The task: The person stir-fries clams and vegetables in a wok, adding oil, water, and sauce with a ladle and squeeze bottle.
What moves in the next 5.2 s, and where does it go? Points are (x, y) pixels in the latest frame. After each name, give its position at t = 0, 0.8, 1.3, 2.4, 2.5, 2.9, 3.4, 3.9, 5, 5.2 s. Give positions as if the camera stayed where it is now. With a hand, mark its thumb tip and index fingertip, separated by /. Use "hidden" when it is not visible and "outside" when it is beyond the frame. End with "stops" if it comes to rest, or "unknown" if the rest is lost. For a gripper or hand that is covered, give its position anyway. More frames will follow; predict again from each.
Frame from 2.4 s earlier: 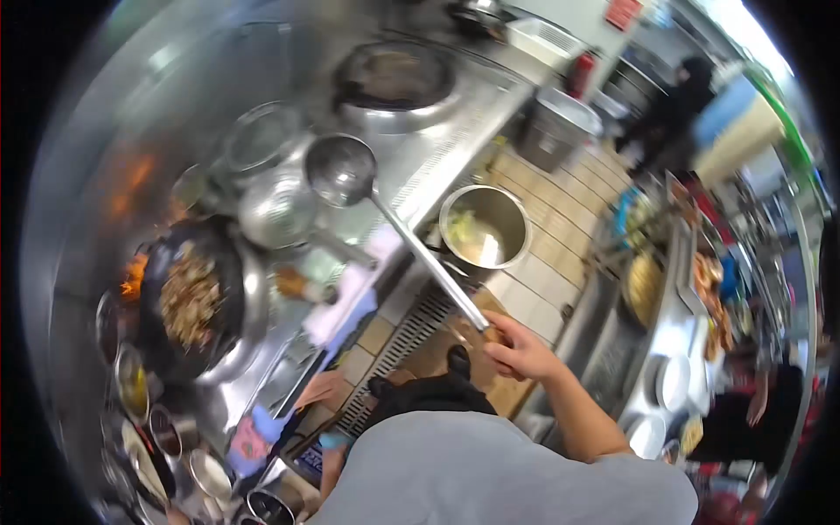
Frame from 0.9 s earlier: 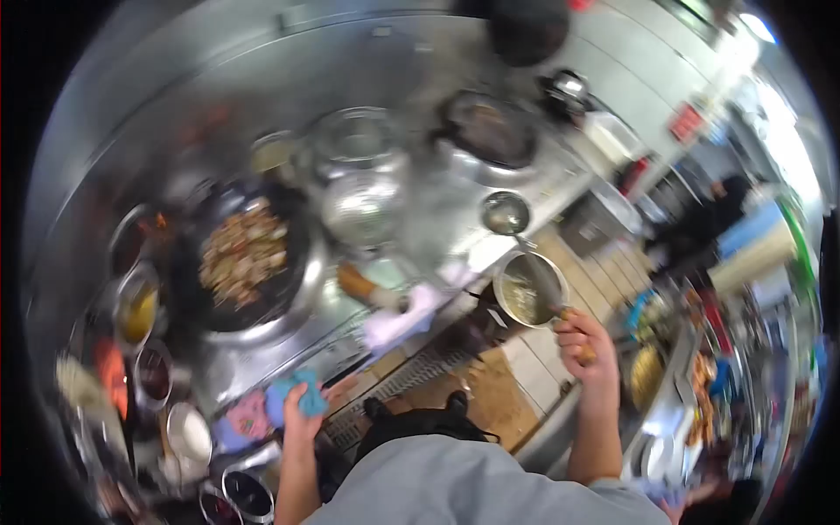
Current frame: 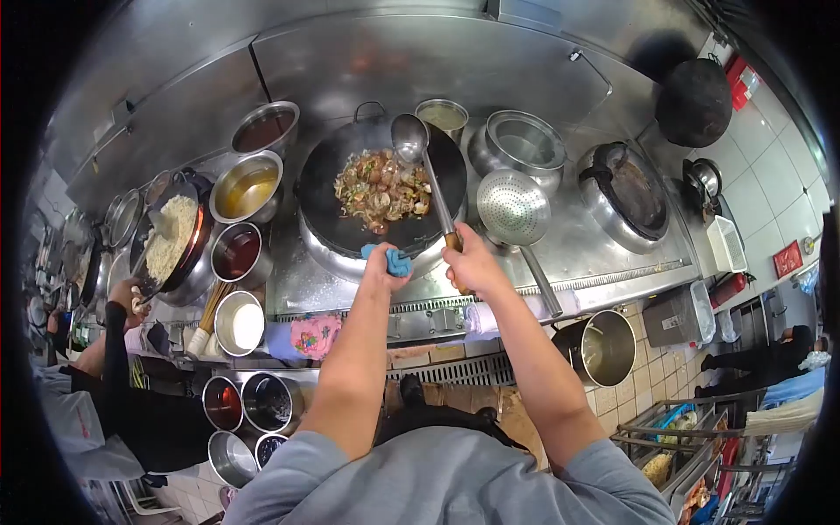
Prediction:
long steel ladle with wooden handle: (430, 177) (609, 264) (642, 381) (578, 274) (545, 250) (459, 167) (485, 185) (467, 161) (318, 462) (324, 468)
small teal cloth: (391, 261) (399, 296) hidden (372, 418) (369, 413) (384, 359) (392, 260) (404, 283) (290, 481) (266, 508)
left hand: (394, 247)/(393, 253) (398, 277)/(410, 289) (404, 464)/(398, 457) (387, 428)/(371, 416) (381, 421)/(364, 410) (369, 341)/(384, 344) (389, 244)/(390, 248) (394, 266)/(408, 271) (307, 491)/(291, 482) (283, 509)/(274, 511)
right hand: (443, 253)/(451, 229) (594, 372)/(601, 349) (619, 424)/(626, 416) (630, 352)/(605, 337) (603, 317)/(584, 308) (487, 241)/(487, 220) (530, 278)/(528, 254) (524, 250)/(522, 224) (424, 465)/(395, 445) (435, 472)/(404, 451)

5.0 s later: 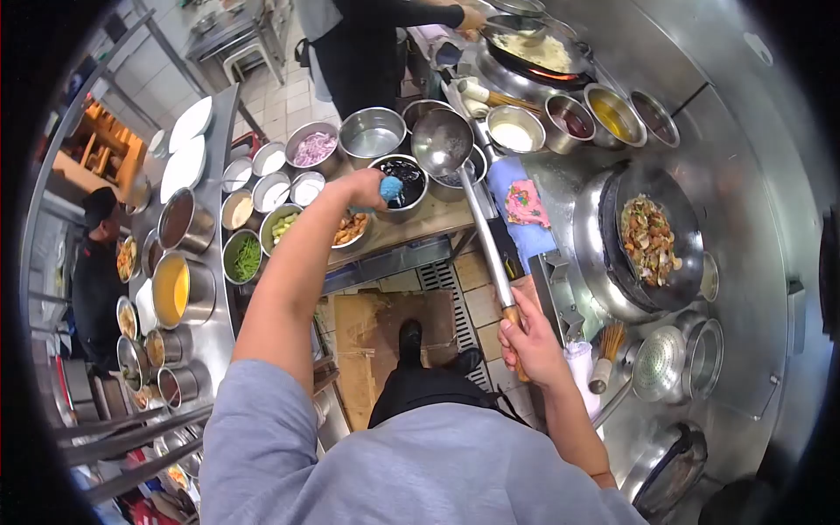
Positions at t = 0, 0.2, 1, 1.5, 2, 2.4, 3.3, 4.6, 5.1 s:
long steel ladle with wooden handle: (475, 210) (463, 218) (412, 233) (442, 241) (670, 291) (691, 296) (501, 215) (521, 202) (520, 201)
small teal cloth: (390, 189) (345, 164) (270, 290) (355, 305) (555, 310) (568, 298) stops
left hand: (383, 209)/(383, 191) (348, 183)/(338, 175) (275, 282)/(278, 281) (368, 303)/(365, 292) (558, 325)/(576, 294) (569, 321)/(588, 284) unknown
right hand: (502, 324)/(507, 291) (489, 338)/(498, 303) (442, 348)/(452, 312) (485, 342)/(481, 321) (623, 378)/(644, 360) (649, 356)/(659, 347) (515, 289)/(524, 259) (537, 282)/(537, 256) (536, 283)/(536, 257)

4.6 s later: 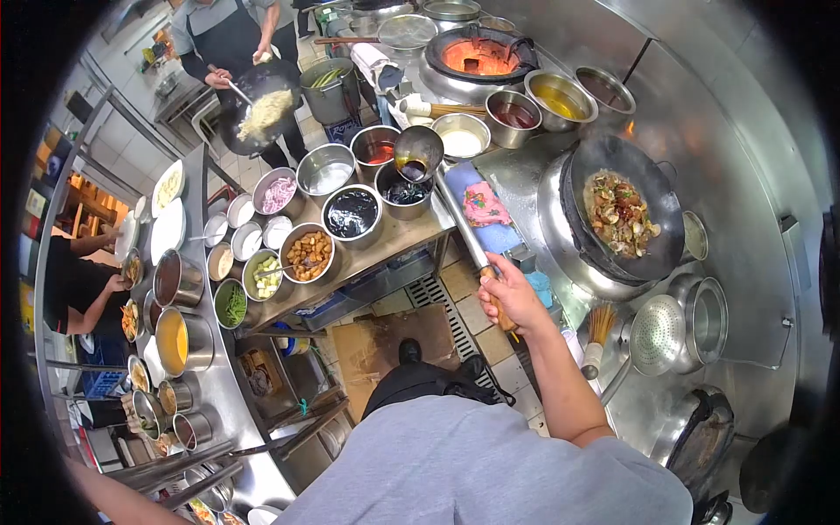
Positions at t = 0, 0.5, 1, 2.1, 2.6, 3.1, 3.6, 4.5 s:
long steel ladle with wooden handle: (453, 207) (450, 207) (610, 208) (683, 274) (678, 263) (683, 271) (694, 273) (694, 265)
amber squeeze bottle with red cap: hidden hidden hidden (678, 152) (674, 154) (687, 151) (693, 159) (674, 147)
right hand: (481, 281)/(482, 255) (480, 282)/(480, 257) (625, 301)/(619, 274) (648, 340)/(654, 325) (652, 318)/(652, 308) (655, 322)/(655, 313) (671, 322)/(667, 315) (676, 312)/(674, 305)

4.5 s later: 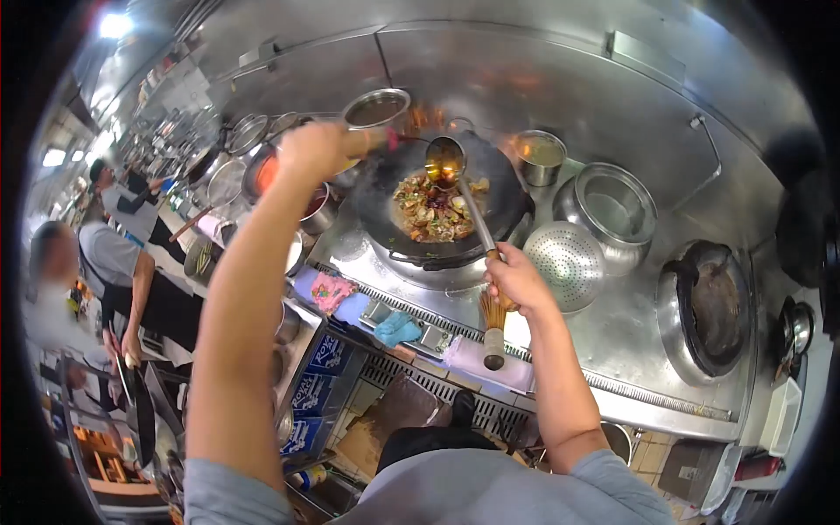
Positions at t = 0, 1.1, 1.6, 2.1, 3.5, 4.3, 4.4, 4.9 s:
long steel ladle with wooden handle: (470, 203) hidden (420, 199) (430, 222) (467, 208) (446, 240) (438, 239) (423, 205)
dark sauce squeeze bottle with red cap: hidden hidden hidden hidden (365, 173) (347, 222) (318, 238) (117, 331)

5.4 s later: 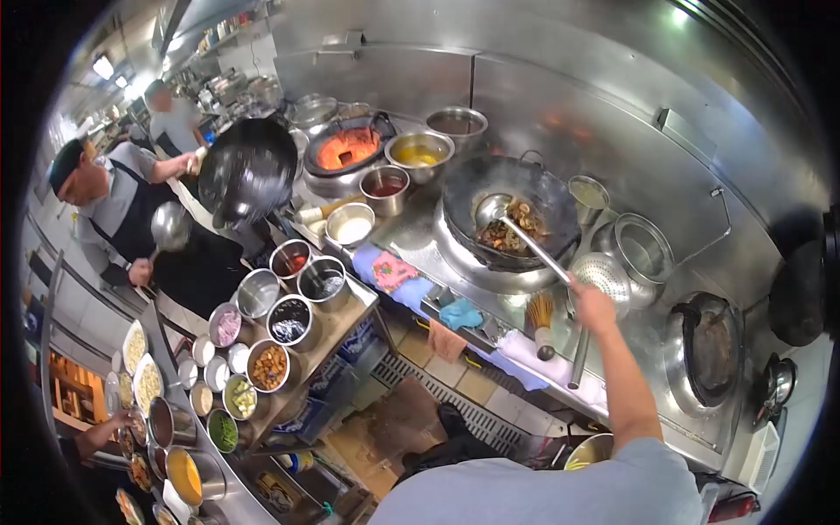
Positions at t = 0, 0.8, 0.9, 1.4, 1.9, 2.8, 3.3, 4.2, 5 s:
long steel ladle with wooden handle: (532, 244) (531, 249) (542, 241) (562, 211) (518, 230) (223, 364) (194, 465) (194, 428) (188, 422)
small metal seasoning spoon: hidden hidden hidden hidden hidden (187, 382) (197, 375) (212, 366) (205, 361)
right hand: (582, 300)/(571, 275) (570, 306)/(567, 278) (580, 299)/(577, 272) (571, 271)/(575, 256) (547, 253)/(538, 255) (253, 407)/(257, 415) (197, 362)/(200, 361) (214, 350)/(216, 352) (210, 340)/(211, 345)

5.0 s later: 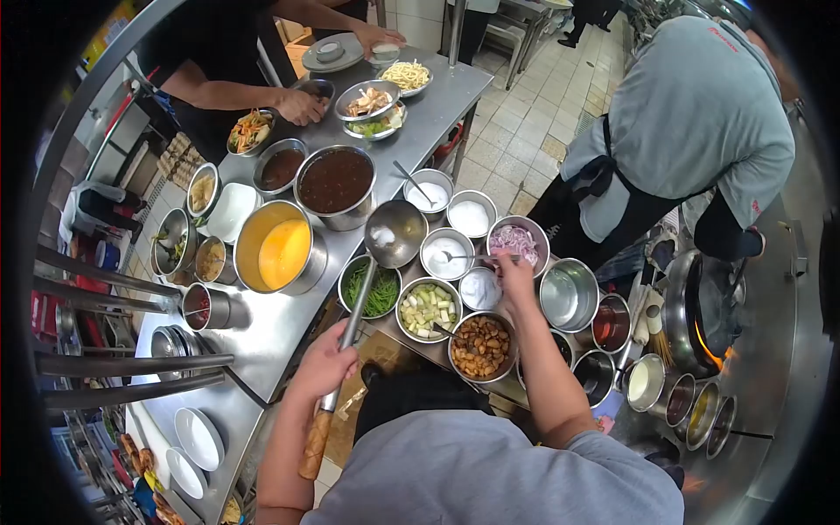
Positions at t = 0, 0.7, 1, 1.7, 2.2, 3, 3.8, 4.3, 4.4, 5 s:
long steel ladle with wooden handle: (364, 289) (384, 265) (400, 255) (398, 252) (332, 346) (341, 323) (330, 334) (433, 333) (474, 390) outside
small metal seasoning spoon: (467, 257) (476, 226) (484, 206) (490, 207) (426, 230) (423, 229) (426, 227) hidden hidden hidden
left hand: (357, 354)/(364, 322) (380, 323)/(389, 295) (395, 312)/(403, 290) (391, 305)/(398, 280) (317, 419)/(327, 387) (341, 387)/(344, 354) (328, 394)/(335, 362) (441, 380)/(441, 363) (473, 426)/(478, 401) (412, 430)/(411, 425)
right hand: (499, 252)/(492, 253) (496, 225)/(493, 224) (523, 210)/(516, 210) (525, 204)/(516, 203) (451, 224)/(449, 222) (458, 218)/(449, 219) (460, 225)/(450, 225) (452, 423)/(445, 410) (446, 493)/(446, 468) outside

